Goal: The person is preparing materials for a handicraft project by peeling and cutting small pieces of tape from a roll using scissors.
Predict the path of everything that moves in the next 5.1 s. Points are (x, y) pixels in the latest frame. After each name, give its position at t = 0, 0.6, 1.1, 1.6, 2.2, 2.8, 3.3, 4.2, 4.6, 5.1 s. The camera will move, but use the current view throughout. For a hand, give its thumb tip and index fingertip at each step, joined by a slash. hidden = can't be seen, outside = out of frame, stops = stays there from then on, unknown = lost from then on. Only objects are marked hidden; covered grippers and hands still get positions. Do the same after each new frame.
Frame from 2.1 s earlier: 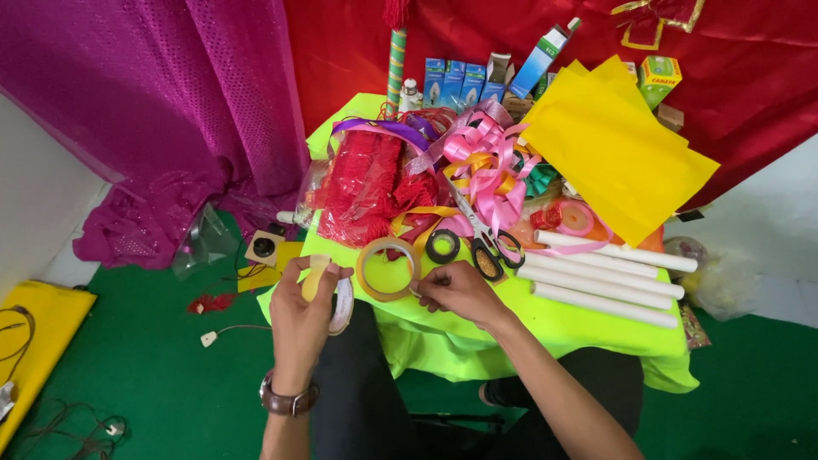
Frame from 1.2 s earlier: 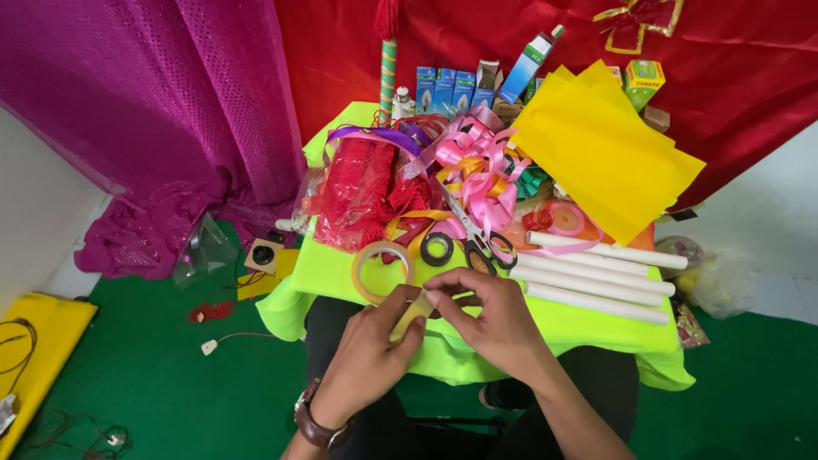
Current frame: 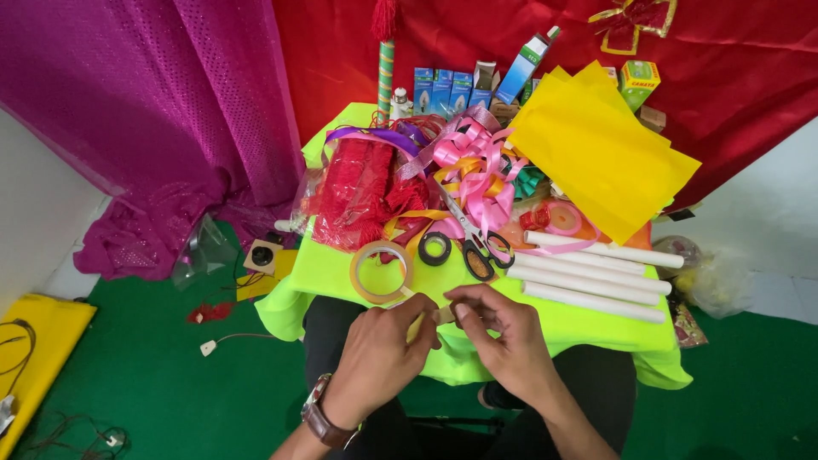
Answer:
yellow tape roll with white core: (412, 325) (408, 315) (402, 301) (413, 313) (411, 306) (413, 309) (364, 319) (340, 330) (344, 329) (383, 326)
left hand: (430, 323)/(433, 325) (443, 328)/(437, 329) (445, 321)/(444, 317) (447, 324)/(442, 321) (445, 316)/(444, 309) (446, 318)/(442, 309) (391, 322)/(384, 307) (359, 317)/(357, 310) (364, 318)/(361, 311) (388, 336)/(400, 304)
right hand: (457, 315)/(449, 300) (459, 333)/(459, 320) (467, 323)/(460, 316) (460, 326)/(461, 310) (467, 312)/(462, 303) (457, 317)/(457, 308) (440, 285)/(437, 290) (413, 279)/(420, 289) (409, 280)/(423, 291) (438, 297)/(430, 292)

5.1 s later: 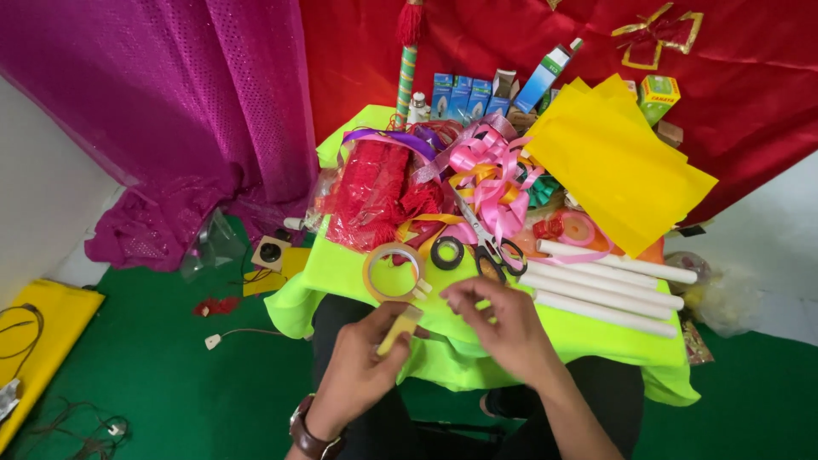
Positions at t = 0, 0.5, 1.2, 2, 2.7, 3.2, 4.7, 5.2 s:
yellow tape roll with white core: (397, 331) (440, 341) (450, 322) (441, 333) (433, 321) (430, 315) (374, 320) (357, 328)
left hand: (402, 342)/(415, 310) (448, 352)/(457, 322) (464, 331)/(471, 297) (462, 331)/(462, 339) (465, 344)/(465, 340) (465, 333)/(465, 326) (402, 321)/(400, 311) (381, 325)/(376, 314)
right hand: (453, 305)/(444, 299) (460, 336)/(461, 322) (469, 317)/(471, 311) (479, 334)/(478, 318) (480, 343)/(480, 336) (481, 330)/(478, 332) (452, 285)/(454, 295) (430, 271)/(434, 280)

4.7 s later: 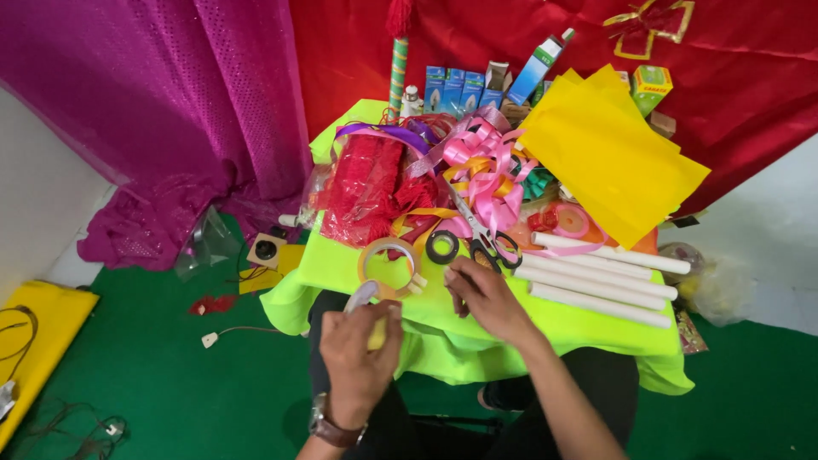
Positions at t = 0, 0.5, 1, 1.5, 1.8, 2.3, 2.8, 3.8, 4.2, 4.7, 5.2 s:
yellow tape roll with white core: (368, 314) (352, 322) (356, 323) (360, 323) (362, 323) (356, 318) (363, 318) (435, 333) (427, 329) (421, 331) (428, 326)
tan translucent tape roll: (389, 267) (389, 267) (389, 267) (389, 267) (389, 267) (386, 267) (399, 260) (406, 264) stops
left hand: (397, 314)/(394, 305) (376, 319)/(370, 308) (380, 319)/(373, 309) (382, 319)/(376, 307) (384, 320)/(378, 308) (371, 312)/(371, 299) (374, 320)/(381, 296) (447, 352)/(448, 293) (448, 348)/(452, 318) (453, 333)/(453, 333) (445, 348)/(454, 336)
right hand: (447, 278)/(449, 288) (426, 265)/(430, 273) (422, 268)/(421, 267) (423, 264)/(425, 271) (422, 266)/(434, 261) (428, 258)/(406, 257) (420, 290)/(413, 276) (456, 325)/(458, 318) (460, 332)/(465, 323) (471, 334)/(471, 314) (470, 338)/(469, 330)

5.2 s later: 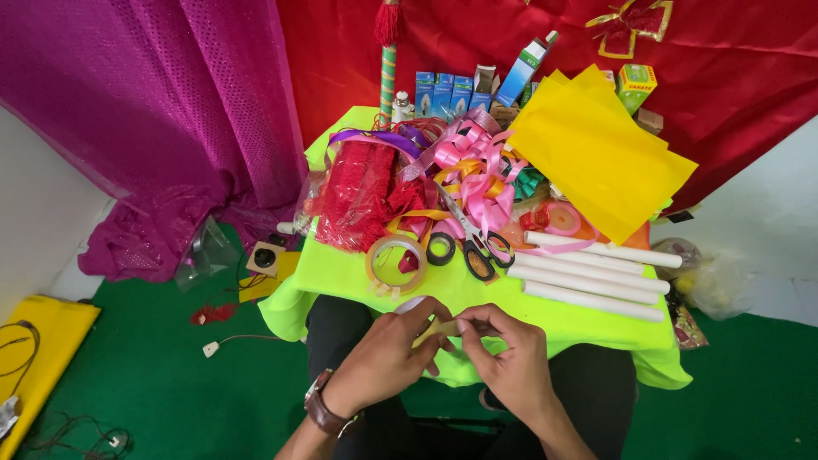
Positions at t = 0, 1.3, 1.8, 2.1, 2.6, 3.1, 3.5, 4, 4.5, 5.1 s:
yellow tape roll with white core: (419, 322) (412, 327) (417, 319) (415, 309) (420, 312) (418, 307) (411, 306) (361, 323) (357, 326) (359, 311)
left hand: (437, 343)/(445, 331) (447, 348)/(444, 341) (449, 344)/(452, 340) (450, 333)/(454, 326) (453, 332)/(452, 322) (452, 331)/(455, 323) (443, 324)/(443, 318) (376, 325)/(373, 315) (371, 328)/(366, 317) (383, 311)/(362, 286)
right hand: (462, 333)/(461, 325) (466, 349)/(460, 340) (473, 348)/(465, 339) (467, 326)/(463, 335) (470, 332)/(464, 331) (465, 323)/(461, 329) (452, 318)/(448, 320) (426, 275)/(425, 278) (416, 285)/(416, 298) (413, 305)/(412, 304)

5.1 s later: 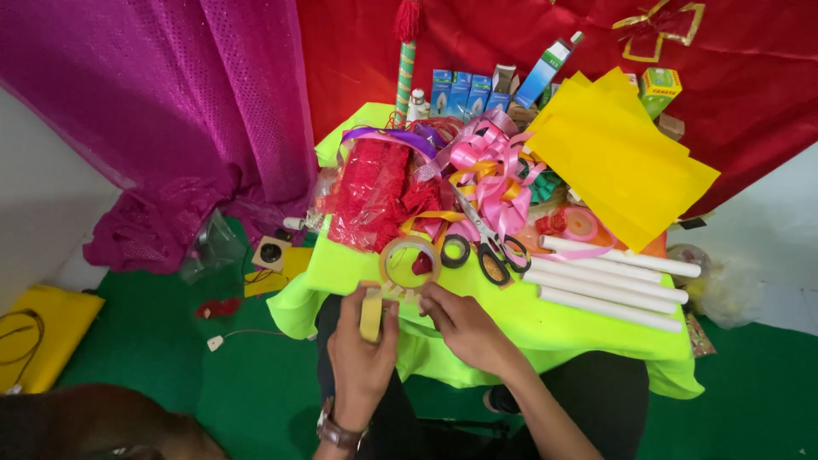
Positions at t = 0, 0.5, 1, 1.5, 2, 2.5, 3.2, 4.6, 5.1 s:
yellow tape roll with white core: (371, 313) (395, 297) (399, 293) (367, 292) (373, 297) (412, 310) (436, 310) (430, 322) (419, 311)
left hand: (395, 314)/(375, 288) (419, 303)/(404, 274) (421, 299)/(404, 271) (383, 301)/(374, 273) (389, 309)/(375, 273) (407, 323)/(425, 286) (441, 324)/(445, 272) (456, 336)/(449, 335) (453, 332)/(455, 321)
right hand: (425, 308)/(423, 307) (433, 315)/(429, 307) (430, 299)/(427, 307) (420, 288)/(417, 298) (417, 289)/(419, 304) (448, 298)/(442, 286) (455, 308)/(456, 297) (471, 337)/(470, 326) (468, 332)/(467, 325)

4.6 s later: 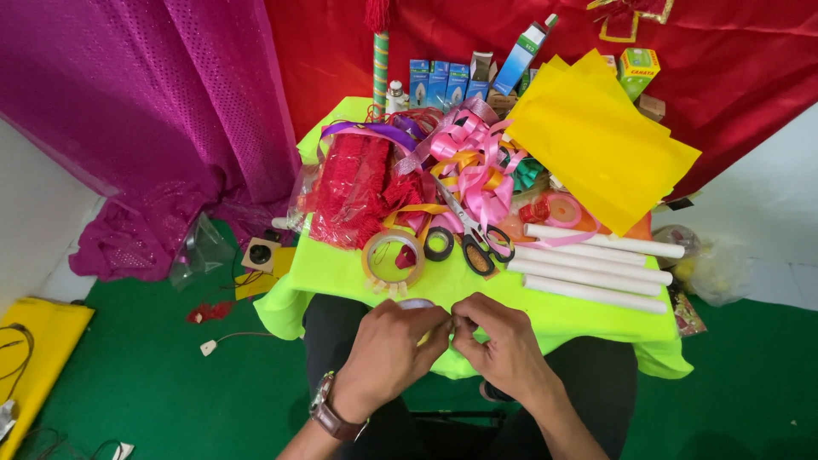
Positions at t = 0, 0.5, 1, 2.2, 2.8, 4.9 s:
yellow tape roll with white core: (417, 319) (406, 309) (413, 316) (386, 316) (351, 326) hidden
left hand: (443, 333)/(435, 333) (441, 329)/(441, 317) (441, 325)/(437, 316) (414, 317)/(415, 315) (367, 322)/(365, 312) unknown
right hand: (458, 333)/(456, 322) (456, 328)/(454, 322) (452, 324)/(455, 315) (443, 288)/(437, 297) (415, 281)/(413, 287) (431, 318)/(457, 311)

